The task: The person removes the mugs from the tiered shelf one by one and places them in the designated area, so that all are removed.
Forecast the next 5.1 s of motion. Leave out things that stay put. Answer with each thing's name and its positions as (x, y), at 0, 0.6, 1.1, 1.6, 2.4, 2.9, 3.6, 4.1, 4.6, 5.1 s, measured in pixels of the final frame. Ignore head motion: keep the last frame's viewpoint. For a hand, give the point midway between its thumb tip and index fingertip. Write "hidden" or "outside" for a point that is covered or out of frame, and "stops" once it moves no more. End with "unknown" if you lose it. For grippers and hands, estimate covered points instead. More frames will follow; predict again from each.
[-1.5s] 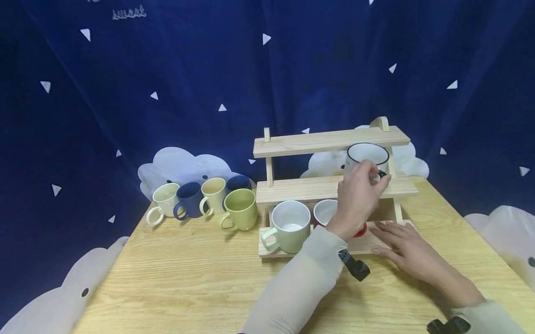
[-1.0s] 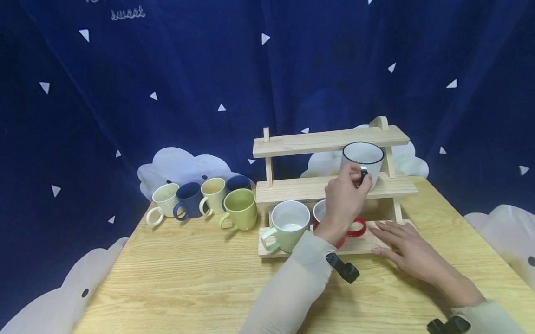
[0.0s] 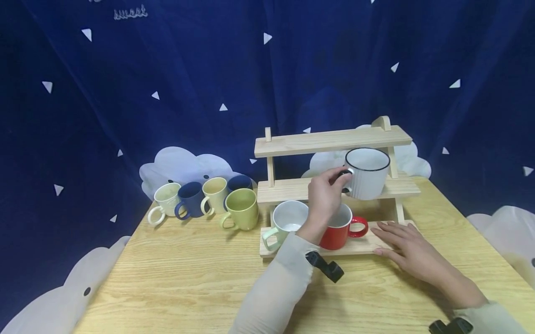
white mug with black rim: (366, 173) (342, 165) (302, 162) (261, 164) (211, 180) (200, 191) (206, 207) (212, 215) stops
left hand: (352, 171) (322, 163) (280, 161) (239, 165) (191, 187) (182, 198) (189, 211) (197, 219) stops

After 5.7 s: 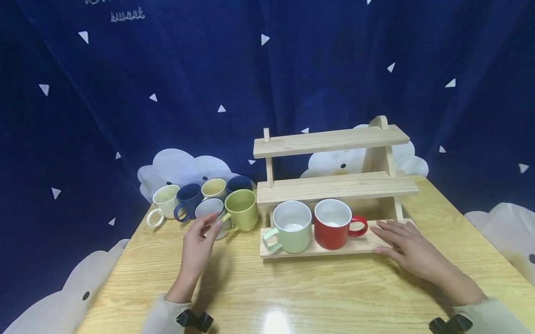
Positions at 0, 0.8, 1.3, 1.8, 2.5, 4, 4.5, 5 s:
pale green ribbed mug: (292, 226) (292, 226) (292, 226) (292, 226) (290, 229) (202, 204) (168, 206) (167, 219)
left hand: (222, 218) (260, 227) (272, 235) (273, 235) (273, 236) (179, 218) (148, 222) (149, 230)

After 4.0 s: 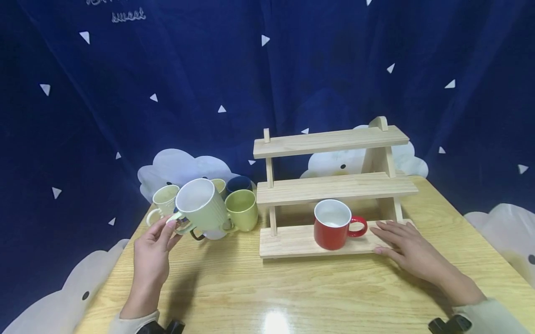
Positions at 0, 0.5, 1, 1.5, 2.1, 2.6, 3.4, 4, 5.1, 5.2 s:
pale green ribbed mug: (201, 204) (168, 206) (166, 219) (175, 224) (180, 224) stops
left hand: (179, 218) (148, 222) (149, 230) (157, 235) (165, 235) (169, 234) (172, 224) (219, 223) (304, 230) (311, 230)

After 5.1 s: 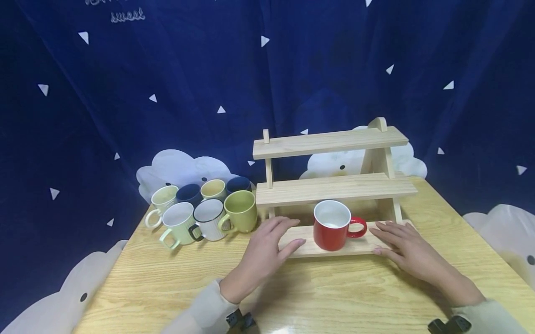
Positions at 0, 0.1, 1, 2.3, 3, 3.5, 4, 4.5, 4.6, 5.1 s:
red mug with white interior: (332, 225) (332, 225) (332, 223) (327, 225) (315, 228) (314, 228) (314, 228) (309, 228) (307, 228) (303, 229)
left hand: (304, 231) (310, 231) (363, 220) (355, 235) (326, 244) (321, 260) (321, 255) (305, 252) (303, 251) (295, 247)

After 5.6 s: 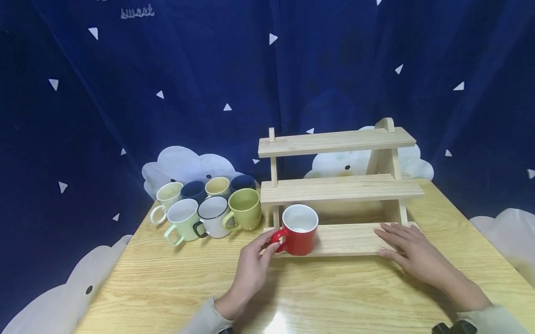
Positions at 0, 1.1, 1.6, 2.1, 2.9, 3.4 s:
red mug with white interior: (299, 230) (238, 223) (197, 212) (162, 208) (142, 220) (149, 224)
left hand: (283, 237) (216, 232) (174, 226) (143, 223) (126, 234) (132, 236)

